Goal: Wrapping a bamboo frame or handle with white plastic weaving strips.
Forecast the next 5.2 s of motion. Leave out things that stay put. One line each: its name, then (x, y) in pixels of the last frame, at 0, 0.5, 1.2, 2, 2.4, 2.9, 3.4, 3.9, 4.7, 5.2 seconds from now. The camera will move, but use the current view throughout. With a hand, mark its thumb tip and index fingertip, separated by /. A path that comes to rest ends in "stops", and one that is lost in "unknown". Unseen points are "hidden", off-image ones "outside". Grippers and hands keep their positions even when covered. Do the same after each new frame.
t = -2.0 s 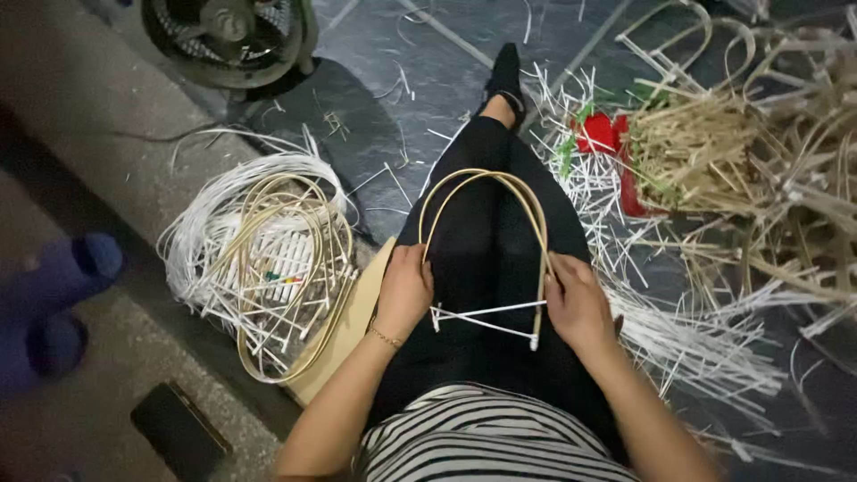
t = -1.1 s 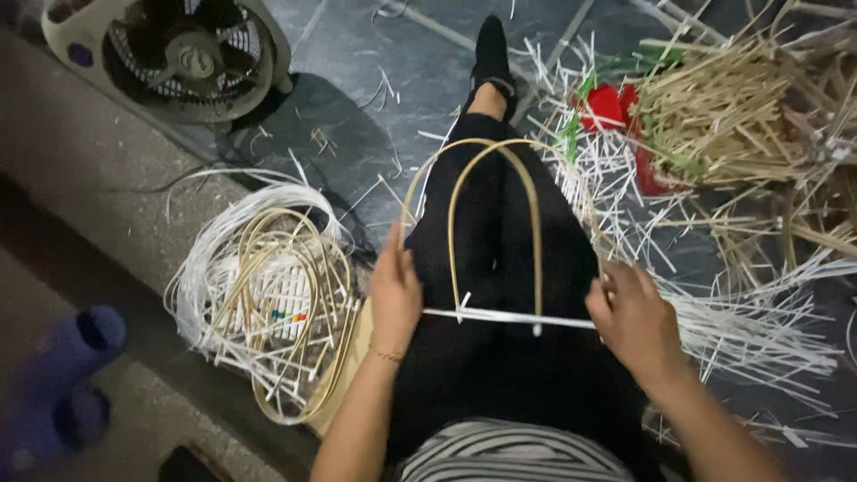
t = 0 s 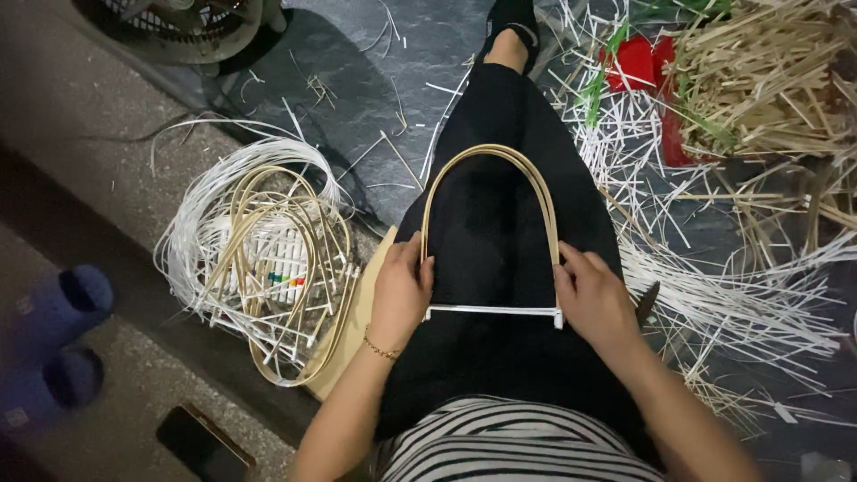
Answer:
U-shaped double bamboo frame with white crossbars: (491, 232) (490, 235) (491, 229) (493, 228) (517, 182) (532, 201) (512, 206) (527, 227) (542, 225) (542, 226)
left hand: (428, 259)/(420, 233) (429, 260)/(421, 238) (423, 260)/(418, 235) (421, 255)/(419, 237) (430, 236)/(432, 214) (452, 206)/(459, 186) (442, 211)/(447, 192) (480, 232)/(476, 190) (517, 247)/(529, 201) (511, 236)/(519, 211)
right hand: (557, 268)/(563, 241) (553, 265)/(559, 239) (554, 268)/(562, 236) (564, 267)/(560, 245) (591, 253)/(592, 220) (578, 227)/(588, 199) (567, 239)/(577, 209) (559, 254)/(597, 214) (560, 239)/(575, 231) (585, 260)/(606, 227)

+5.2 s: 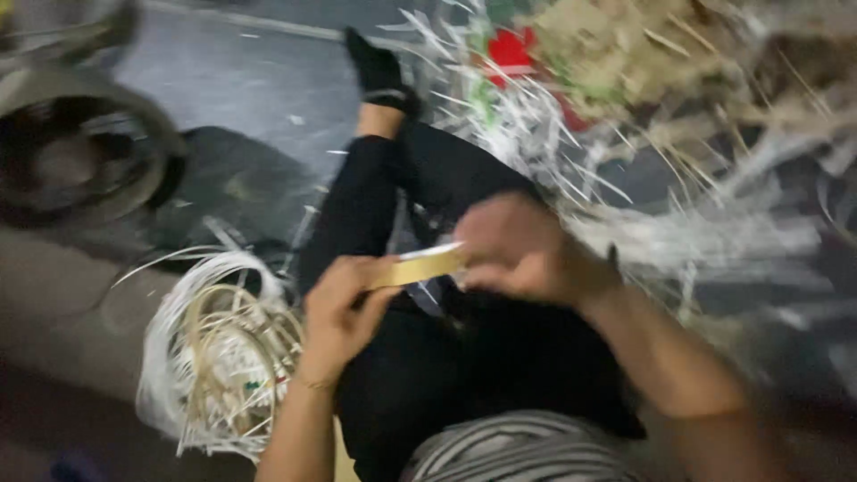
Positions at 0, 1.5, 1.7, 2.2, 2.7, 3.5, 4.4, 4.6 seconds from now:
U-shaped double bamboo frame with white crossbars: (415, 268) (444, 276) (440, 281) (427, 277) (392, 299) (378, 264) (367, 255) (368, 257)
white plastic weaving strip: hidden (458, 191) (442, 206) (404, 209) (654, 220) (477, 291) (444, 315) (444, 316)
left hand: (397, 286)/(389, 264) (426, 297)/(420, 274) (423, 306)/(410, 293) (410, 300)/(396, 297) (364, 310)/(351, 287) (370, 281)/(364, 260) (368, 270)/(359, 234) (365, 270)/(357, 237)
right hand: (469, 280)/(467, 245) (460, 179)/(454, 173) (449, 190)/(440, 182) (394, 254)/(388, 251) (648, 217)/(627, 225) (422, 297)/(415, 288) (398, 281)/(383, 285) (402, 279)/(384, 285)

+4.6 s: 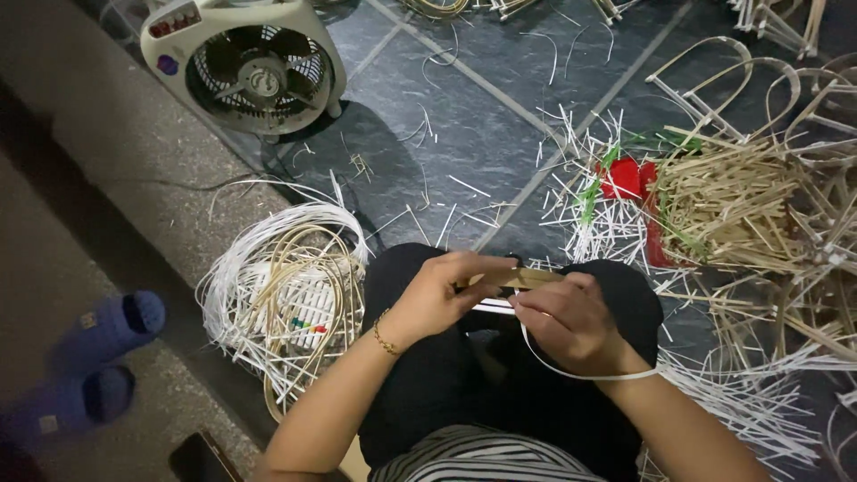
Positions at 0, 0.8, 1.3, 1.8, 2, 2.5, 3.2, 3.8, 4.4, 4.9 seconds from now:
U-shaped double bamboo frame with white crossbars: (512, 283) (520, 300) (509, 283) (513, 284) (520, 294) (520, 292) (520, 299) (529, 298) (518, 305) (522, 306)
white plastic weaving strip: (556, 370) (504, 255) (510, 281) (546, 343) (544, 265) (543, 227) (592, 313) (547, 237) (587, 338) (530, 253)
left hand: (497, 291)/(512, 262) (501, 316)/(505, 280) (500, 297)/(501, 286) (499, 300)/(503, 281) (508, 317)/(508, 282) (503, 303)/(513, 276) (511, 317)/(516, 289) (512, 317)/(525, 288) (510, 318)/(514, 300) (506, 323)/(519, 294)
right hand: (528, 317)/(517, 313) (503, 279)/(511, 281) (508, 313)/(493, 318) (520, 323)/(520, 315) (509, 244)/(519, 252) (578, 186)/(591, 208) (531, 268)/(530, 271) (573, 191)/(586, 206) (532, 311)/(523, 294) (540, 242)/(536, 251)

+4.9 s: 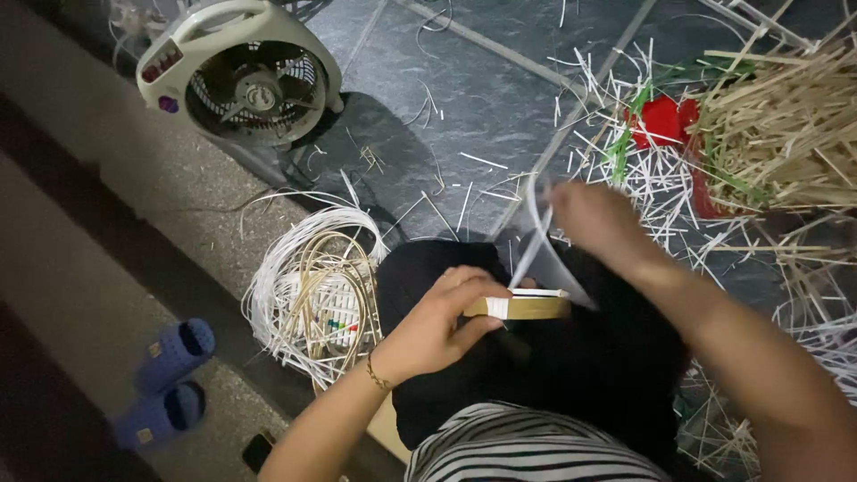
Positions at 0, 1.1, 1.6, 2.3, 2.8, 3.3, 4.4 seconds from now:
white plastic weaving strip: (536, 234) (497, 219) (543, 370) (455, 253) (498, 308) (547, 350) (518, 290)
left hand: (498, 326)/(506, 295) (500, 325)/(511, 294) (512, 321)/(519, 305) (478, 317)/(488, 288) (487, 308)/(497, 285) (492, 308)/(509, 285) (507, 320)/(517, 298)
right hand: (544, 221)/(542, 231) (500, 277)/(520, 294) (529, 363)/(520, 349) (457, 272)/(483, 279) (508, 343)/(487, 339) (523, 342)/(527, 332) (539, 273)/(535, 279)

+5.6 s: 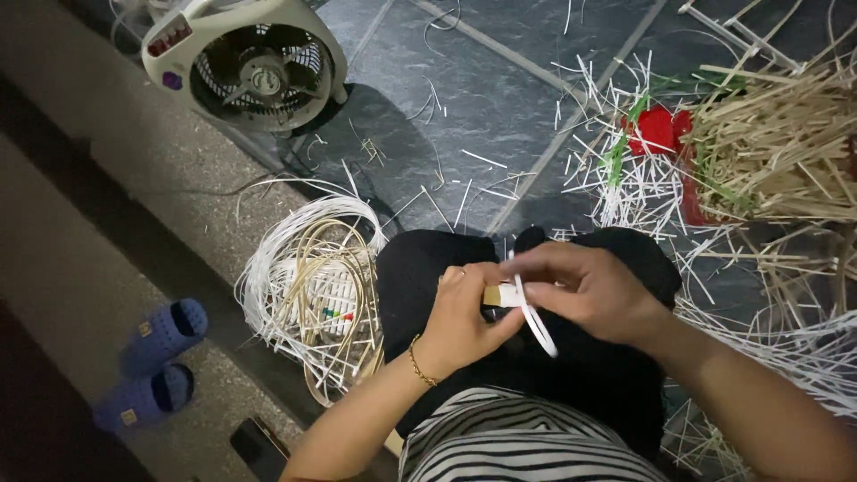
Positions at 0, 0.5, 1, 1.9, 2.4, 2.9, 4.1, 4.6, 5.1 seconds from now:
U-shaped double bamboo frame with white crossbars: (506, 295) (512, 295) (510, 295) (499, 293) (499, 296) (502, 296) (510, 299) (516, 291) (502, 273)
white plastic weaving strip: (529, 312) (543, 262) (542, 275) (519, 293) (537, 282) (549, 271) (518, 271) (512, 253) (499, 238)
left hand: (525, 312)/(505, 278) (531, 312)/(501, 276) (528, 312)/(502, 270) (530, 312)/(502, 268) (528, 308)/(499, 267) (530, 311)/(502, 272) (521, 303)/(495, 266) (517, 297)/(493, 262) (512, 280)/(496, 252)
right hand: (530, 289)/(508, 264) (519, 276)/(518, 263) (514, 288)/(519, 271) (516, 288)/(516, 264) (511, 287)/(517, 271) (514, 286)/(518, 270) (513, 294)/(511, 273) (515, 285)/(512, 261) (519, 277)/(512, 248)

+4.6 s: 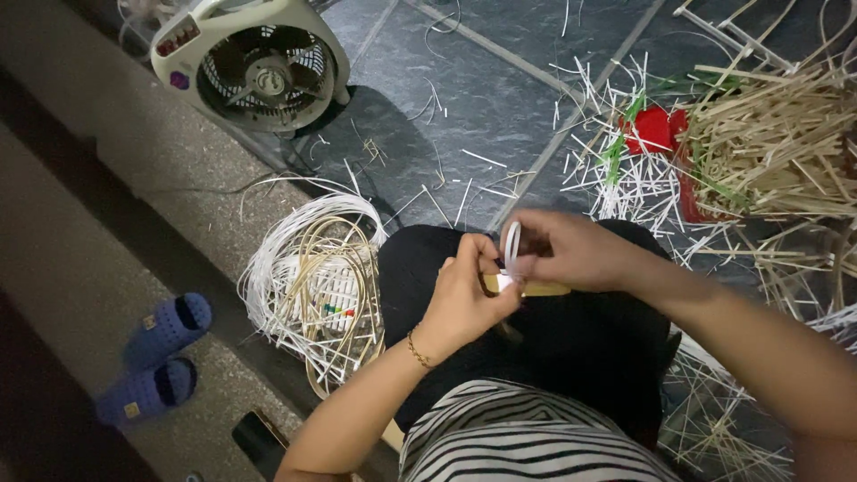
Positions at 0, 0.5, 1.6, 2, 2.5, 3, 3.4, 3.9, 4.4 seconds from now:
U-shaped double bamboo frame with white crossbars: (516, 284) (502, 267) (511, 273) (513, 254) (510, 293) (521, 285) (495, 238) (513, 228) (520, 264)
white plastic weaving strip: (512, 246) (499, 232) (587, 256) (574, 259) (533, 287) (544, 293) (380, 148) (463, 246) (475, 259)
left hand: (517, 290)/(493, 255) (512, 274)/(496, 246) (512, 269)/(495, 246) (537, 272)/(542, 262) (506, 318)/(506, 276) (502, 290)/(518, 261) (391, 208)/(397, 192) (457, 249)/(465, 239) (458, 266)/(466, 254)
right hand: (515, 278)/(511, 255) (519, 270)/(512, 242) (536, 276)/(534, 270) (571, 262)/(557, 252) (592, 308)/(573, 302) (583, 323)/(572, 325) (585, 283)/(579, 271) (491, 243)/(490, 239) (511, 270)/(498, 264)

